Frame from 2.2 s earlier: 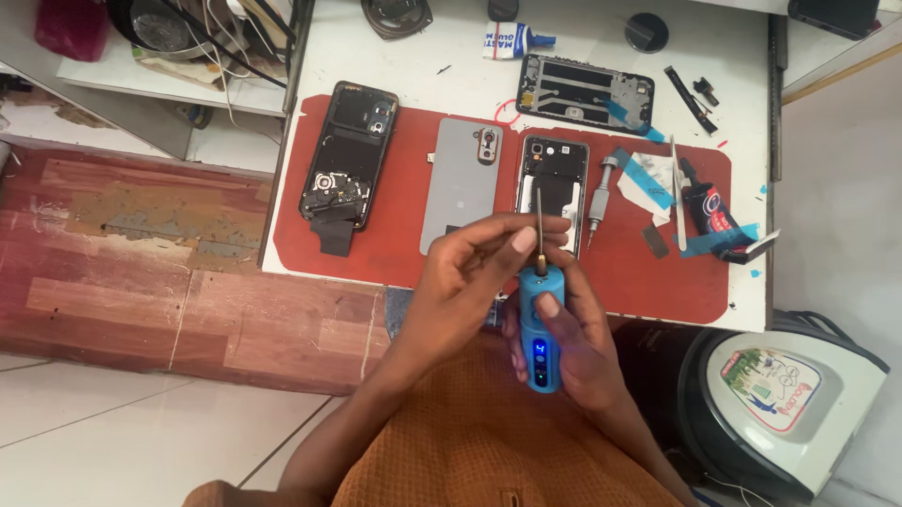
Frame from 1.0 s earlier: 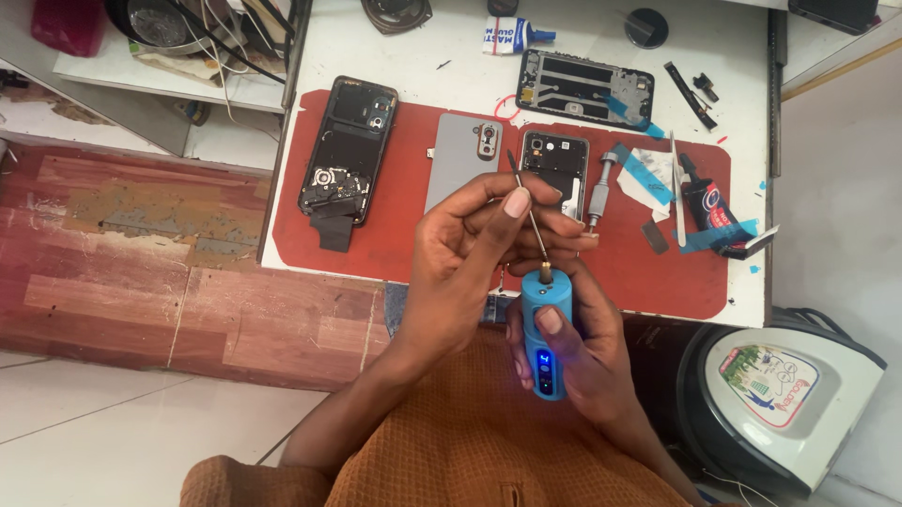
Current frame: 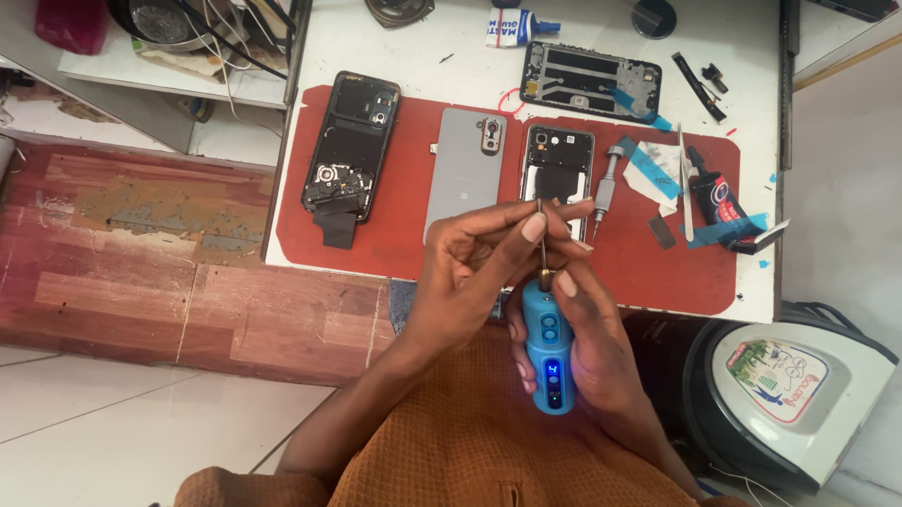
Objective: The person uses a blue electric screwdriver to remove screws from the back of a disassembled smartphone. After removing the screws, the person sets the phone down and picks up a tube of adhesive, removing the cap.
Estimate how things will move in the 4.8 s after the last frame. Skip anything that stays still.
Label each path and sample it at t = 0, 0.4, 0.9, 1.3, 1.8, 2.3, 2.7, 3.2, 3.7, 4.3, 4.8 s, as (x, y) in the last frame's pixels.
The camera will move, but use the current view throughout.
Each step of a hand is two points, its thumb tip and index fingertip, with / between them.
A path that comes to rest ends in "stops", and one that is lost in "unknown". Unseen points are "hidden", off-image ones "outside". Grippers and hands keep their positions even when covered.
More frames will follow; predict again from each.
blue electric screwdriver: (548, 345) (550, 337) (542, 342) (548, 339) (546, 343) (544, 350) (538, 352) (543, 349) (538, 349) (539, 349) (547, 313)
thin metal screwdriver bit: (543, 234) (552, 234) (553, 229) (562, 244) (557, 247) hidden hidden hidden hidden (540, 235) (559, 205)
left hand: (530, 224)/(567, 230) (538, 219)/(572, 222) (546, 224)/(574, 236) (551, 218)/(568, 167) (552, 224)/(578, 189) (562, 226)/(593, 220) (558, 221)/(588, 210) (556, 226)/(586, 203) (546, 218)/(572, 216) (521, 188)/(558, 184) (835, 416)/outside
right hand: (568, 274)/(525, 271) (564, 263)/(531, 288) (561, 275)/(540, 284) (571, 268)/(539, 289) (571, 260)/(539, 283) (574, 267)/(544, 283) (566, 276)/(537, 291) (567, 270)/(534, 293) (559, 273)/(535, 287) (550, 272)/(536, 303) (562, 243)/(547, 268)

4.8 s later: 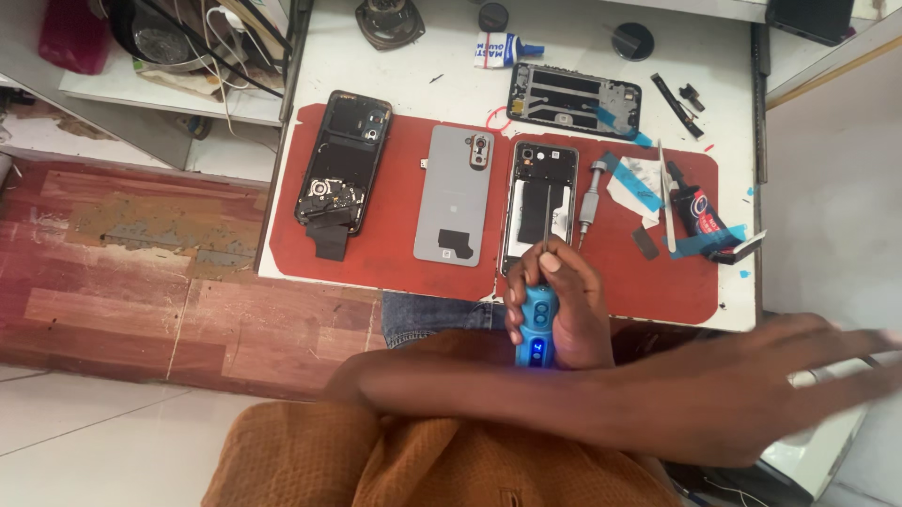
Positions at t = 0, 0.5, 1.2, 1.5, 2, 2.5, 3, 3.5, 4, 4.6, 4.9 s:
blue electric screwdriver: (537, 324) (531, 346) (522, 379) (522, 382) (585, 357) (561, 362) (555, 368) (545, 407) (551, 411) (544, 406) (540, 400)
silver-framed smartphone with exposed battery: (540, 206) (540, 206) (540, 206) (540, 206) (540, 206) (544, 214) (563, 220) (524, 171) (521, 174) (515, 180) (518, 184)
thin metal screwdriver bit: (547, 218) (536, 248) (521, 292) (521, 289) (581, 252) (542, 256) (536, 261) (504, 299) (496, 306) (491, 299) (492, 295)
left hand: (818, 423)/(889, 392) (646, 301)/(646, 291) (516, 259)/(526, 252) (518, 262)/(528, 254) (495, 166)/(503, 141) (537, 151)/(524, 137) (479, 166)/(524, 129) (430, 138)/(520, 112) (425, 117)/(534, 107) (422, 116)/(531, 96) (423, 119)/(543, 110)
right hand: (550, 255)/(536, 280) (554, 261)/(528, 276) (518, 340)/(487, 319) (500, 365)/(495, 300) (562, 302)/(557, 282) (533, 313)/(524, 291) (518, 347)/(520, 301) (517, 396)/(497, 348) (530, 410)/(493, 334) (522, 400)/(488, 327) (518, 394)/(483, 324)

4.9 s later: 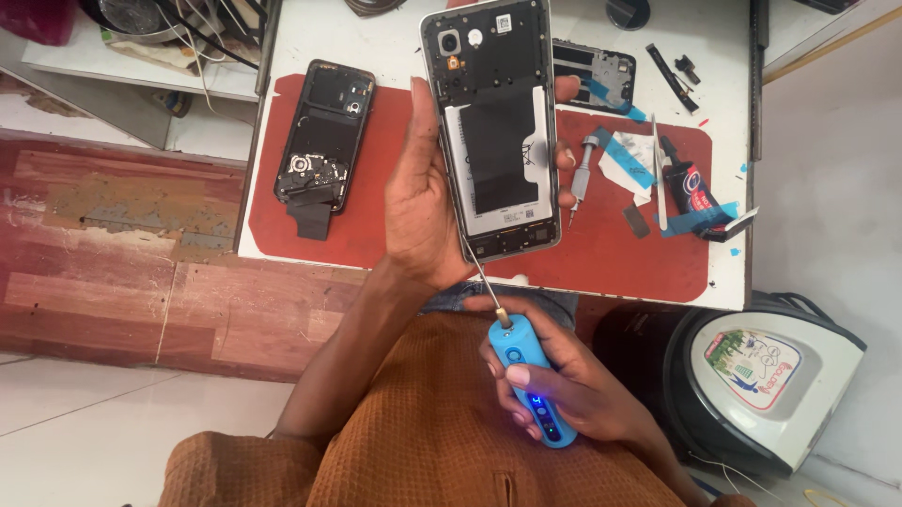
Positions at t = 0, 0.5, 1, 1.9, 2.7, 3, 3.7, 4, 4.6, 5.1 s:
blue electric screwdriver: (530, 379) (524, 376) (522, 372) (541, 385) (532, 381) (528, 377) (537, 378) (534, 376) (533, 379) (549, 372)
silver-framed smartphone with exposed battery: (493, 132) (488, 134) (493, 139) (504, 144) (504, 148) (504, 151) (510, 152) (505, 147) (504, 147) (495, 162)
thin metal screwdriver bit: (482, 275) (479, 272) (478, 268) (487, 285) (485, 280) (485, 280) (493, 284) (488, 278) (486, 278) (512, 264)
left hand: (408, 90)/(533, 80) (404, 98)/(530, 83) (408, 107)/(530, 89) (407, 103)/(560, 106) (411, 108)/(535, 75) (415, 115)/(544, 101) (421, 110)/(552, 100) (410, 104)/(556, 101) (417, 107)/(545, 87) (458, 154)/(475, 63)
right hand: (508, 374)/(473, 304) (506, 369)/(470, 303) (504, 366)/(471, 304) (523, 383)/(487, 325) (512, 377)/(475, 312) (509, 373)/(471, 311) (520, 379)/(490, 300) (518, 378)/(484, 298) (517, 373)/(479, 300) (535, 364)/(498, 297)

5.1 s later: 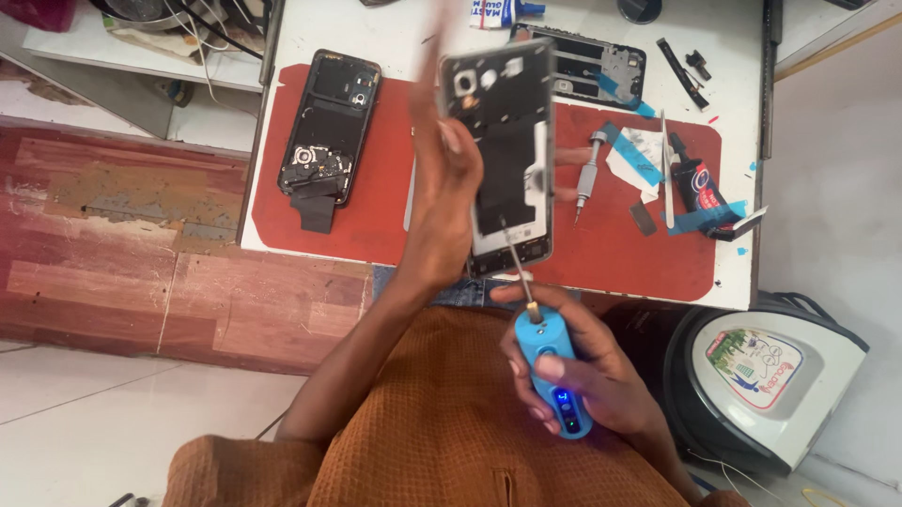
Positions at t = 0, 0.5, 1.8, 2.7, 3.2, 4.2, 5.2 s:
blue electric screwdriver: (551, 369) (559, 350) (554, 359) (575, 315) (569, 323) (550, 384) (525, 386)
silver-framed smartphone with exposed battery: (503, 158) (506, 199) (508, 207) (583, 132) (588, 135) (507, 162) (509, 153)
thin metal screwdriver bit: (516, 261) (546, 239) (556, 252) (611, 215) (605, 181) (546, 291) (477, 279)
left hand: (465, 149)/(483, 56) (525, 212)/(551, 225) (539, 219)/(564, 236) (622, 249)/(655, 233) (666, 264)/(678, 239) (423, 72)/outside (415, 64)/outside
right hand: (538, 361)/(501, 293) (553, 336)/(525, 273) (569, 276)/(543, 311) (614, 225)/(588, 236) (635, 248)/(586, 237) (540, 399)/(516, 325) (504, 390)/(468, 298)

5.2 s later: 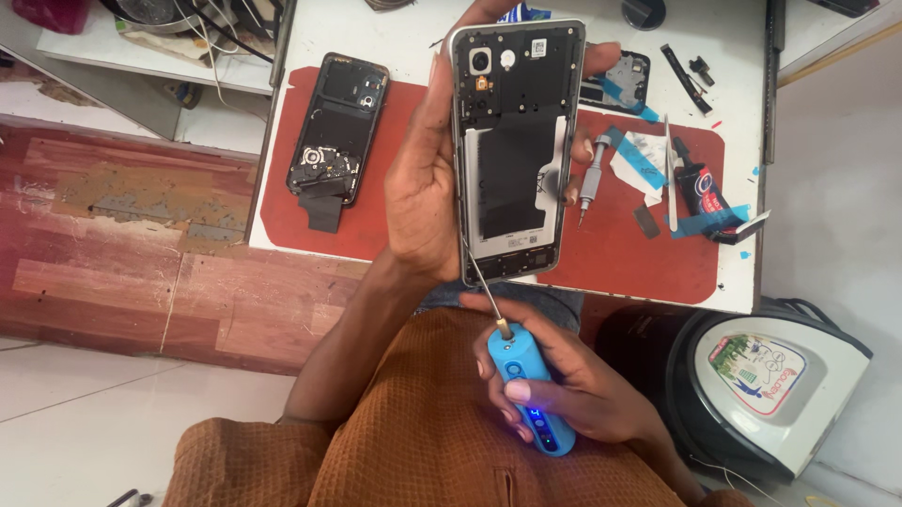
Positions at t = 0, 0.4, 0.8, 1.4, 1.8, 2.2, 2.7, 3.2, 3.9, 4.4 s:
blue electric screwdriver: (528, 387) (523, 383) (519, 383) (518, 381) (531, 381) (535, 384) (531, 385) (532, 386) (562, 357) (569, 368)
silver-framed smartphone with exposed battery: (514, 155) (518, 161) (508, 160) (503, 167) (517, 175) (514, 170) (510, 168) (518, 168) (503, 215) (496, 207)
thin metal screwdriver bit: (481, 280) (482, 282) (479, 283) (477, 282) (493, 292) (491, 286) (489, 284) (486, 285) (554, 254) (551, 259)
left hand: (423, 67)/outside (421, 82)/(516, 10) (399, 99)/(494, 38) (399, 110)/(499, 69) (416, 103)/(517, 49) (417, 93)/(520, 32) (411, 96)/(503, 67) (420, 107)/(511, 81) (524, 204)/(550, 180) (530, 216)/(539, 216)
right hand: (507, 390)/(472, 300) (507, 389)/(465, 309) (504, 390)/(463, 309) (502, 386)/(462, 311) (514, 392)/(480, 326) (520, 387)/(487, 333) (512, 381)/(474, 323) (511, 385)/(474, 307) (565, 334)/(528, 293) (583, 335)/(531, 305)

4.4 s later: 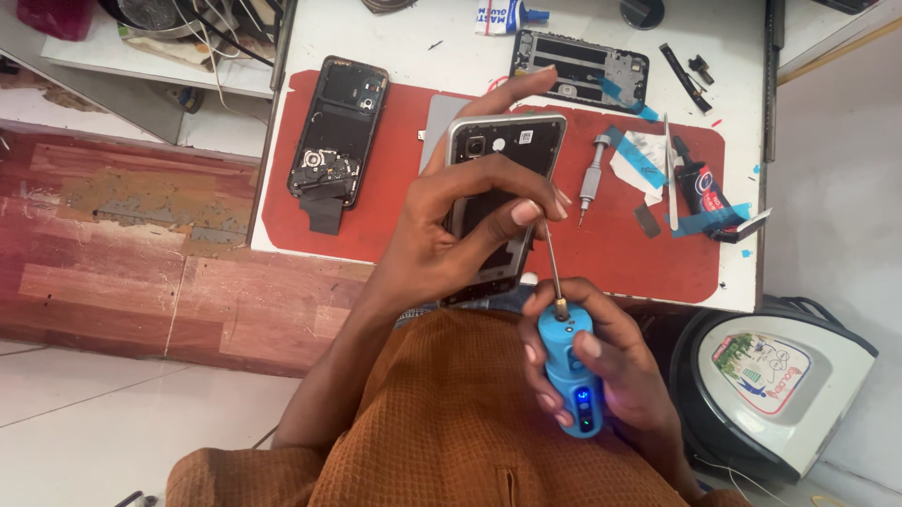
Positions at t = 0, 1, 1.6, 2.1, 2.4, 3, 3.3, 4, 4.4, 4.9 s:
blue electric screwdriver: (571, 368) (583, 373) (591, 391) (610, 361) (578, 373) (540, 387) (539, 387) (529, 382) (528, 380) (545, 388)
silver-framed smartphone with exposed battery: (496, 207) (471, 191) (471, 161) (470, 152) (483, 174) (485, 172) (490, 173) (486, 173) (482, 171) (493, 186)
thin metal screwdriver bit: (551, 259) (562, 251) (557, 275) (607, 229) (547, 261) (477, 279) (477, 276) (474, 276) (472, 275) (494, 289)
left hand: (529, 216)/(539, 216) (538, 214)/(542, 192) (539, 177)/(540, 167) (556, 236)/(506, 139) (429, 118)/(444, 8) (396, 74)/(496, 30) (397, 74)/(507, 38) (386, 83)/(492, 55) (378, 100)/(486, 44) (387, 110)/(502, 72)
right hand: (584, 335)/(532, 305) (607, 324)/(563, 324) (609, 335)/(570, 349) (647, 303)/(603, 306) (579, 337)/(534, 321) (524, 381)/(475, 320) (523, 380)/(475, 322) (513, 373)/(460, 317) (510, 373)/(460, 322) (541, 392)/(490, 329)

